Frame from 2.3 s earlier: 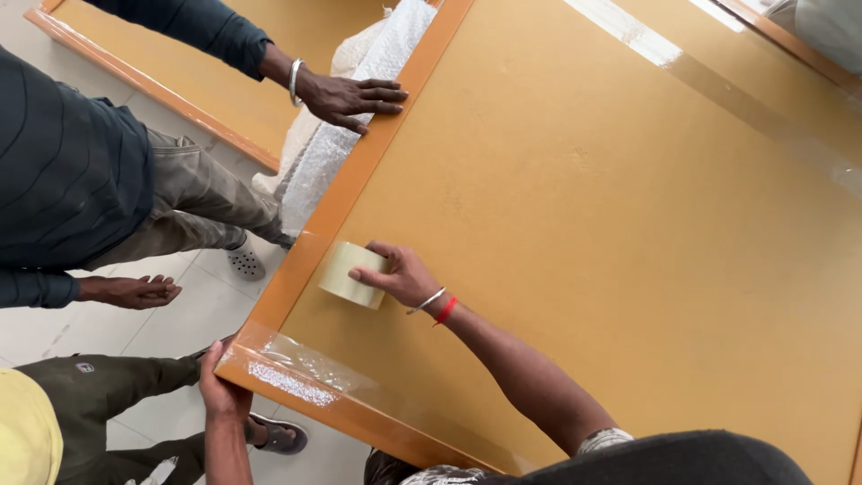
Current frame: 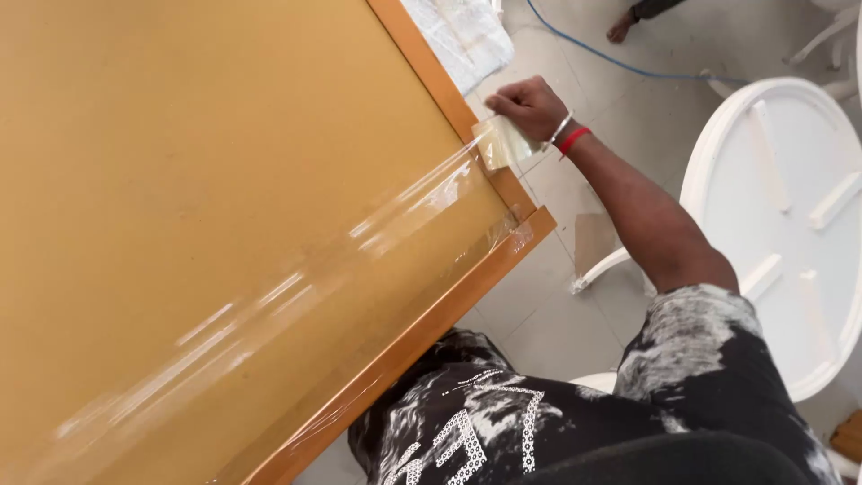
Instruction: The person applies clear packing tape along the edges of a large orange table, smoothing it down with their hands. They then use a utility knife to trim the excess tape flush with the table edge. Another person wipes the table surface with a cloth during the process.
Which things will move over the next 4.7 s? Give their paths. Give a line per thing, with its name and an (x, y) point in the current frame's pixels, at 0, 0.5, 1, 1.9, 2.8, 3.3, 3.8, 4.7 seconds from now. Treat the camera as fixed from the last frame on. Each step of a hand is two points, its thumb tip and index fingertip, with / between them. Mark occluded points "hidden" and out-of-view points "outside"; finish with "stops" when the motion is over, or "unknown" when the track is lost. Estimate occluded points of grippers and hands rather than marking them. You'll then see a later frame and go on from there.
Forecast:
roll of clear packing tape: (504, 141) (509, 125) (453, 155) (361, 204) hidden hidden hidden hidden
right hand: (488, 93)/(505, 116) (481, 88)/(499, 103) (627, 106)/(627, 104) (317, 184)/(318, 178) (392, 184)/(375, 183) (452, 140)/(421, 134) (271, 404)/(186, 367) outside

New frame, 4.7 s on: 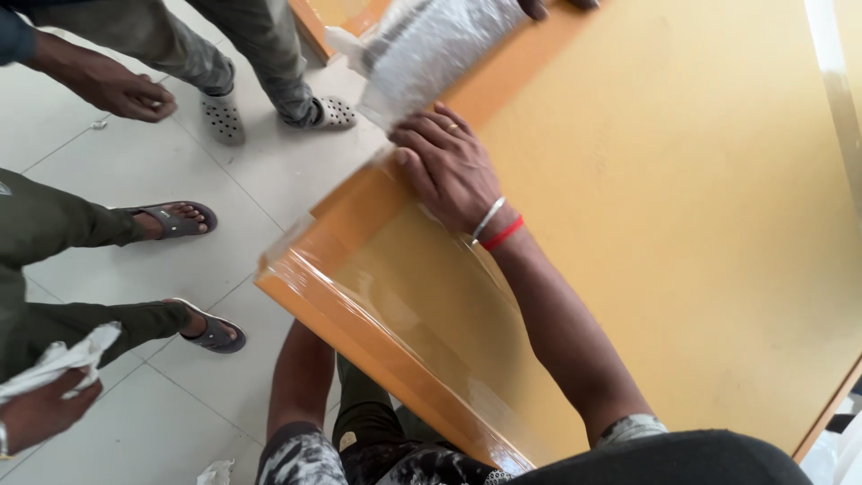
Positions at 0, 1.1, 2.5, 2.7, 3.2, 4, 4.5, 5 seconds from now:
roll of clear packing tape: hidden (317, 65) (597, 350) (592, 421) (645, 471) (697, 455) (540, 374) (551, 360)
dark blade with white taped handle: hidden hidden hidden hidden hidden hidden (799, 212) (732, 269)
left hand: (365, 223)/(372, 220) (299, 74)/(301, 68) (581, 301)/(578, 294) (569, 297)/(576, 274) (602, 403)/(610, 348) (651, 397)/(667, 402) (702, 251)/(689, 249) (720, 227)/(705, 234)
right hand: (398, 160)/(399, 135) (415, 145)/(421, 166) (579, 309)/(576, 319) (579, 397)/(589, 404) (666, 442)/(644, 430) outside/(787, 480) (616, 483)/(609, 426) outside/(752, 477)

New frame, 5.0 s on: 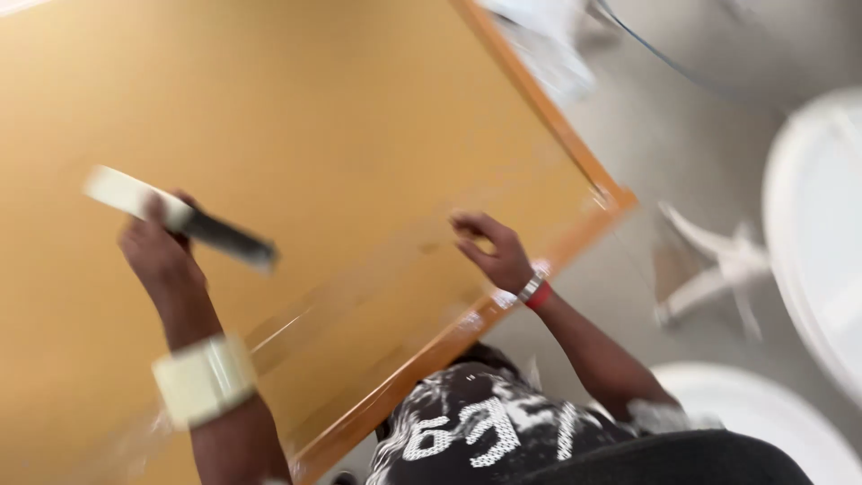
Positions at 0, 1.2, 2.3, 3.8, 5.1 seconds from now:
roll of clear packing tape: (205, 381) (631, 333) (648, 359) (635, 359) (636, 361)
dark blade with white taped handle: (182, 216) (779, 245) (737, 230) (760, 241) (713, 237)
left hand: (155, 206)/(176, 206) (695, 284)/(695, 249) (697, 280)/(698, 250) stops
right hand: (462, 246)/(458, 220) (749, 285)/(750, 273) (736, 245)/(738, 249) (764, 250)/(770, 254) (707, 251)/(710, 250)

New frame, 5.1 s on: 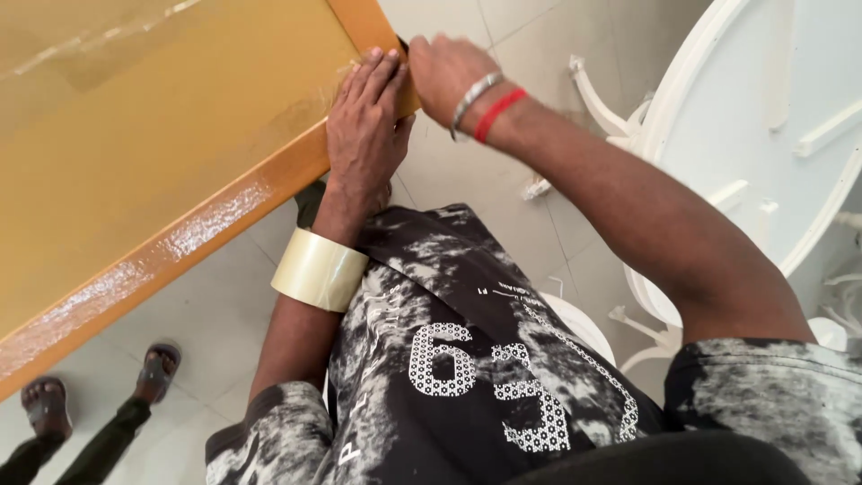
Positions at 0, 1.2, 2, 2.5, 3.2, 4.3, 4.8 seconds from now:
dark blade with white taped handle: (405, 48) (408, 50) (422, 62) (411, 56) (418, 67) (423, 73) (421, 65)
right hand: (422, 67)/(429, 61) (426, 78)/(432, 64) (451, 72)/(463, 76) (438, 92)/(441, 77) (447, 88)/(449, 84) (456, 107)/(454, 89) (432, 114)/(442, 89)

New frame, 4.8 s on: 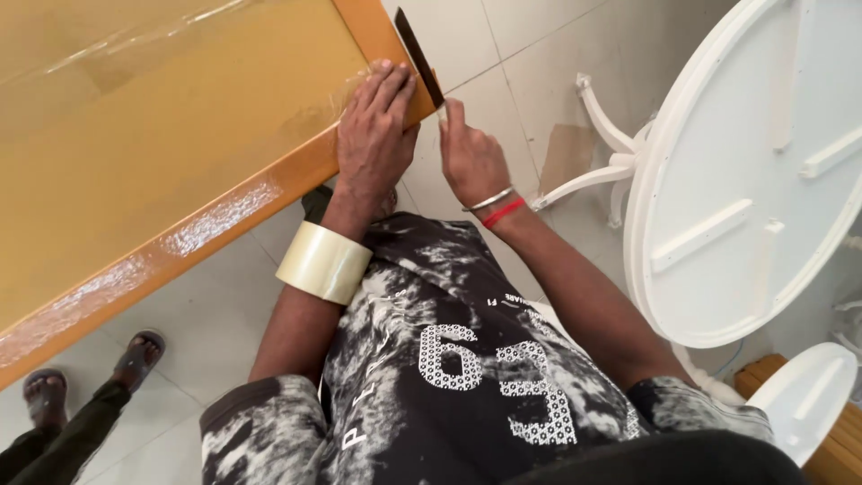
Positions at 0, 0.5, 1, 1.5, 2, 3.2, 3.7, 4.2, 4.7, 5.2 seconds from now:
roll of clear packing tape: (323, 263) (326, 267) (333, 263) (332, 257) (332, 265) (331, 275) (332, 270) (334, 269) (341, 270) (341, 269)
dark blade with white taped handle: (430, 78) (451, 123) (441, 126) (429, 119) (440, 144) (417, 147) (433, 133) (427, 124) (426, 121) (428, 133)
left hand: (411, 125)/(408, 80) (412, 125)/(410, 75) (419, 120)/(416, 77) (417, 126)/(416, 81) (416, 123)/(415, 77) (424, 135)/(412, 103) (422, 126)/(394, 57) (424, 124)/(394, 59) (422, 118)/(391, 57) (419, 115)/(387, 55)
right hand: (440, 124)/(450, 101) (459, 161)/(474, 157) (440, 138)/(444, 125) (429, 131)/(433, 119) (442, 159)/(445, 151) (418, 153)/(422, 145) (436, 144)/(432, 147) (435, 121)/(426, 142) (433, 111)/(428, 136) (434, 131)/(433, 152)

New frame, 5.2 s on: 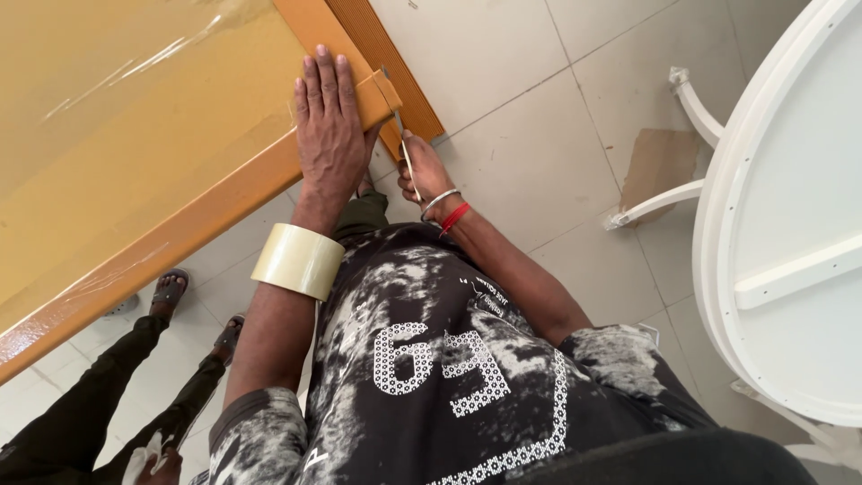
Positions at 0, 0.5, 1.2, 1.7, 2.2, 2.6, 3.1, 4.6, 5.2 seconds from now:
roll of clear packing tape: (298, 261) (299, 263) (295, 261) (292, 258) (296, 262) (285, 266) (281, 263) (284, 265) (276, 264)
dark blade with white taped handle: (401, 135) (404, 149) (398, 128) (397, 130) (450, 210) (409, 126) (409, 59) (442, 93) (502, 146)
small orange edge-guard offcut: hidden hidden hidden hidden (383, 93) (383, 93) (383, 94) (410, 100) (467, 155)
left hand: (386, 117)/(336, 60) (386, 118)/(334, 62) (377, 116)/(332, 64) (379, 115)/(333, 59) (383, 127)/(335, 62) (376, 130)/(355, 84) stops
right hand: (408, 133)/(407, 154) (409, 143)/(405, 165) (403, 121)/(403, 145) (399, 118)/(394, 141) (454, 201)/(454, 215) (407, 143)/(403, 135) (387, 106)/(391, 84) (414, 104)/(414, 98) (459, 154)/(462, 151)

